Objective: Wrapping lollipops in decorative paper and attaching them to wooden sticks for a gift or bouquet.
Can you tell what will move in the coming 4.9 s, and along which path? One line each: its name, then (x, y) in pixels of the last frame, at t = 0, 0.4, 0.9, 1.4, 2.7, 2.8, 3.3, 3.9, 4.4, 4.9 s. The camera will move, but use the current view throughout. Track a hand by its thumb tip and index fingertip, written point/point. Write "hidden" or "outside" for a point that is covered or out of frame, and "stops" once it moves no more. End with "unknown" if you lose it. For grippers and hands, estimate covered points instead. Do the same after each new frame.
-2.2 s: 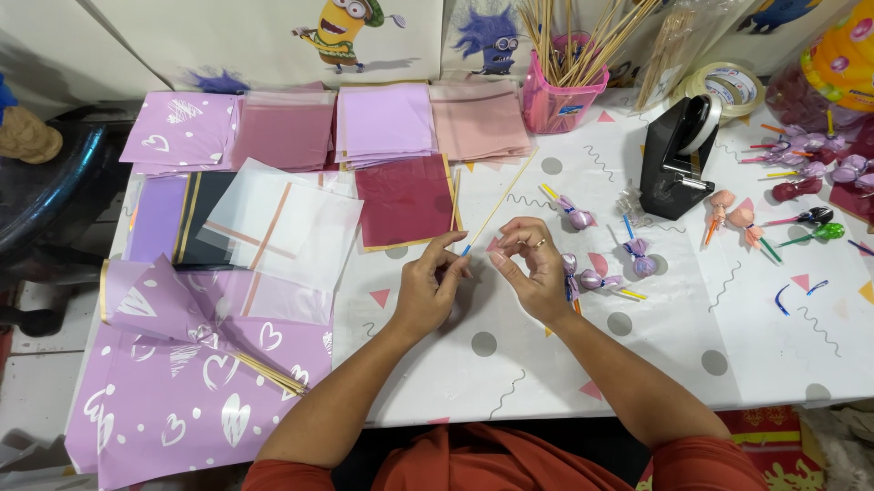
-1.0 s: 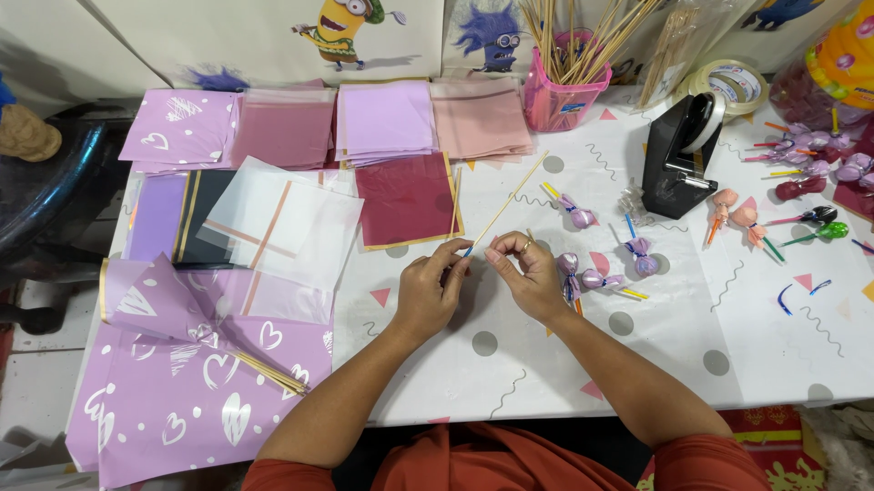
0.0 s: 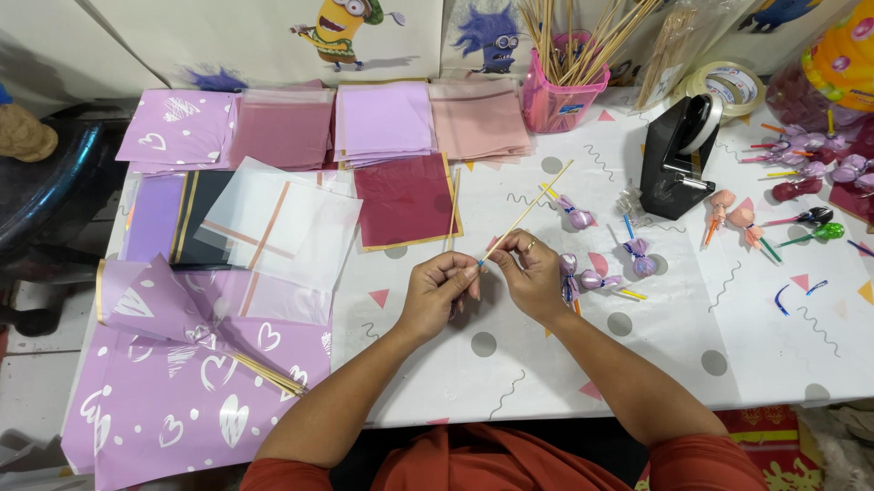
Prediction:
purple lollipop with blue stem on a wooden skewer: (489, 254) (500, 273) (507, 287) (496, 263) (481, 246) (481, 245) (483, 253) (492, 265) stops
left hand: (471, 265)/(480, 273) (491, 283)/(499, 290) (499, 295)/(510, 291) (486, 274)/(492, 264) (466, 259)/(467, 251) (465, 257)/(467, 249) (468, 265)/(469, 261) (480, 275)/(490, 284) stops
right hand: (492, 247)/(494, 255) (492, 259)/(492, 266) (492, 274)/(488, 275) (500, 249)/(495, 219) (487, 258)/(485, 265) (489, 257)/(485, 265) (486, 256)/(495, 264) (494, 259)/(501, 240) (498, 261)/(497, 267) (506, 254)/(500, 252)

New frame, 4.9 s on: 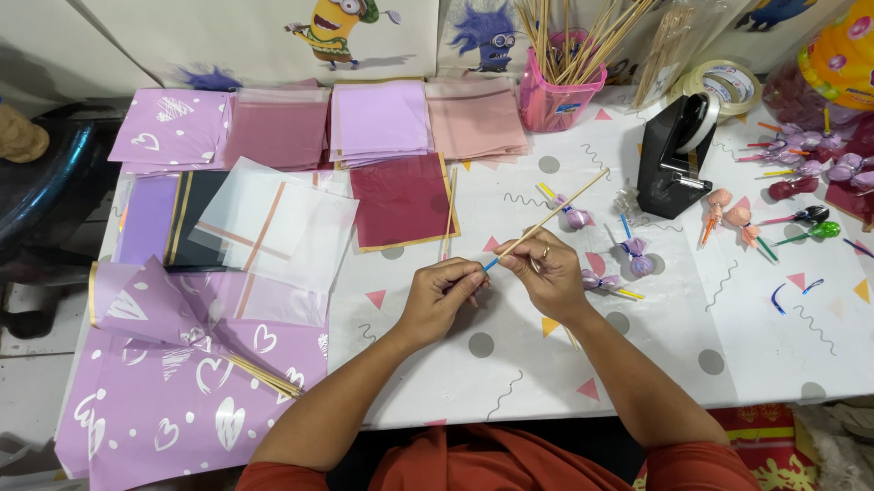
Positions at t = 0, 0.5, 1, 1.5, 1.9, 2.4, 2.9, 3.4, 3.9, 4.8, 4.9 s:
purple lollipop with blue stem on a wooden skewer: (494, 262) (497, 265) (498, 263) (495, 267) (501, 271) (497, 263) (498, 271) (497, 267) (510, 262) (518, 258) (517, 254)
left hand: (481, 271)/(491, 281) (480, 278)/(500, 273) (483, 278)/(490, 281) (491, 283)/(487, 277) (488, 281)/(498, 295) (488, 280)/(489, 273) (483, 277)/(494, 277) (494, 283)/(497, 281) (505, 300)/(495, 260) (497, 292)/(492, 260) (495, 285)/(497, 265)
right hand: (503, 255)/(497, 252) (504, 255)/(504, 262) (502, 258)/(495, 253) (502, 255)/(502, 263) (502, 263)/(499, 267) (503, 254)/(498, 256) (505, 259)/(500, 265) (502, 255)/(506, 260) (514, 248)/(519, 256) (524, 233)/(528, 254) (529, 230)/(527, 246)

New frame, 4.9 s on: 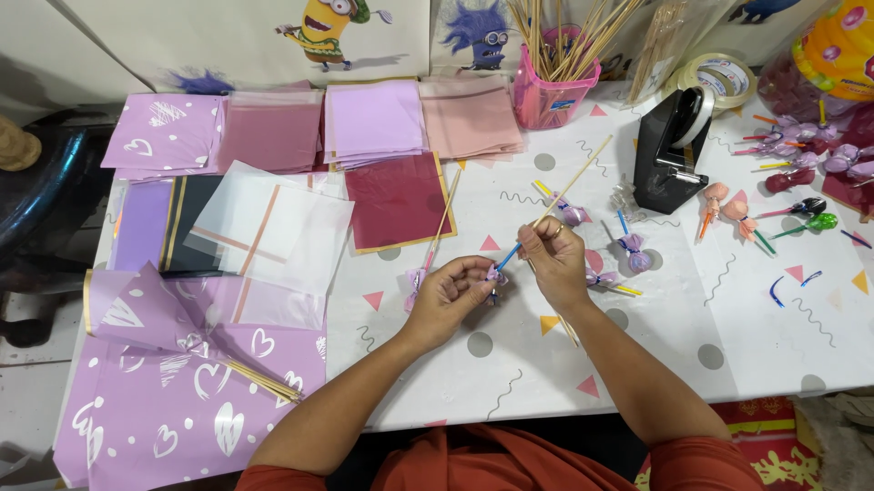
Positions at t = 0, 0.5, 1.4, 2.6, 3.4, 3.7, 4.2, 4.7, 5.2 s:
purple lollipop with blue stem on a wooden skewer: (513, 252) (514, 251) (505, 259) (512, 262) (491, 252) (495, 258) (479, 263) (477, 272) (474, 277)
left hand: (491, 284)/(493, 264) (484, 277)/(490, 259) (483, 276)/(478, 265) (474, 275)/(486, 272) (462, 272)/(465, 263) (461, 269)/(463, 266) (446, 258)/(448, 257) (452, 255)/(454, 260) (456, 261)/(452, 269)
right hand: (525, 228)/(524, 244) (523, 229)/(525, 237) (507, 254)/(510, 256) (514, 248)/(512, 247) (500, 251)/(484, 238) (500, 254)/(499, 249) (486, 271)/(485, 280) (489, 282)/(488, 291) (484, 285)/(485, 293)

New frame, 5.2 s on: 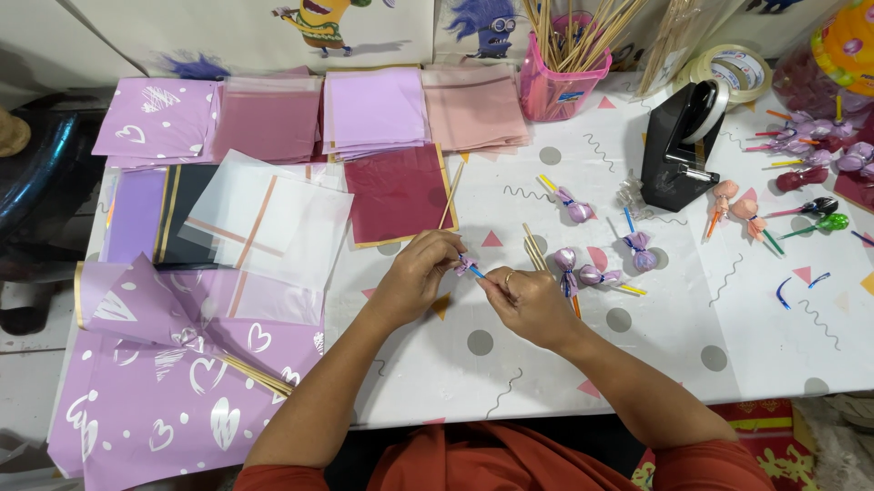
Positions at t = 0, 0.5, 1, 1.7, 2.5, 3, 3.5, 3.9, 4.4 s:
purple lollipop with blue stem on a wooden skewer: (478, 274) (499, 296) (493, 280) (470, 276) (476, 279) (483, 274) stops
left hand: (460, 258)/(455, 266) (464, 269)/(469, 277) (469, 272)/(476, 272) (475, 269)/(468, 274) (467, 260)/(472, 245) (473, 266)/(478, 243) (465, 262)/(469, 241) (466, 262)/(470, 245) (470, 263)/(464, 249)
right hand: (487, 282)/(489, 290) (484, 267)/(480, 268) (487, 285)/(478, 286) (476, 286)/(480, 284) (480, 281)/(479, 278) (487, 275)/(482, 252) (482, 272)/(476, 252) stops

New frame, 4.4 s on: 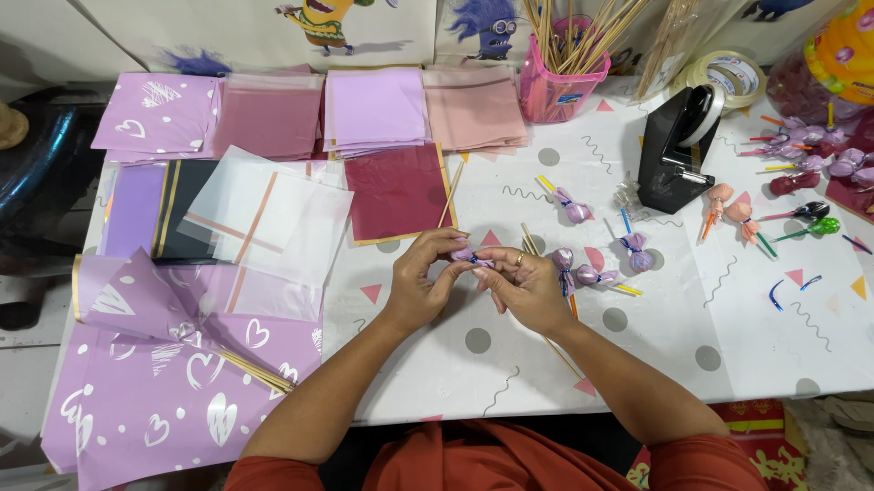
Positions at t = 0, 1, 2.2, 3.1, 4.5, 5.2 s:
purple lollipop with blue stem on a wooden skewer: (483, 265) (422, 204) (420, 237) stops
purple lollipop with pink stem on a wooden skewer: (441, 221) (441, 221) (470, 271) (485, 252) stops
purple lollipop with orange stem: (565, 270) hidden (547, 244) (447, 270) (462, 261) (462, 263)
wooden skewer: hidden hidden (551, 287) (551, 287) (536, 226) (529, 229)
left hand: (470, 259)/(464, 245) (421, 244)/(403, 228) (455, 249)/(455, 231) (461, 261)/(474, 256) stops
right hand: (482, 271)/(476, 255) (513, 241)/(504, 229) (552, 222)/(553, 213) (536, 264)/(544, 235) (550, 217)/(548, 209) (542, 222)/(542, 216)

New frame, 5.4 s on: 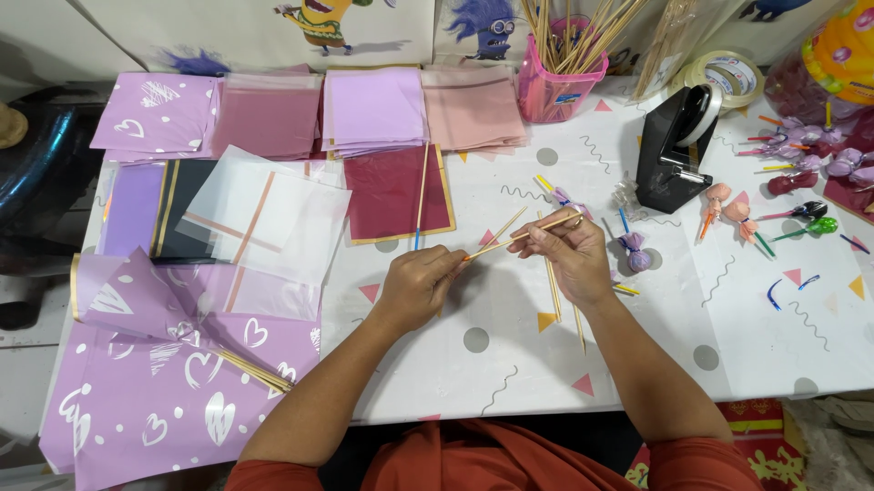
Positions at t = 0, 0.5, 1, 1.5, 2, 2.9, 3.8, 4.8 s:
wooden skewer: (526, 236) (532, 250) (494, 260) (495, 270) (497, 274) (491, 273) (533, 260) (513, 224)
left hand: (461, 258)/(466, 258) (458, 255)/(460, 253) (459, 259)/(461, 260) (462, 266)/(468, 270) (468, 270)/(473, 272) (466, 275)/(476, 273) (464, 272)/(472, 275) (456, 255)/(459, 256)
right hand: (535, 231)/(538, 229) (539, 241)/(589, 198) (497, 255)/(502, 258) (502, 265)/(504, 267) (501, 269)/(505, 273) (495, 265)/(497, 270) (486, 263)/(492, 265) (578, 201)/(595, 186)

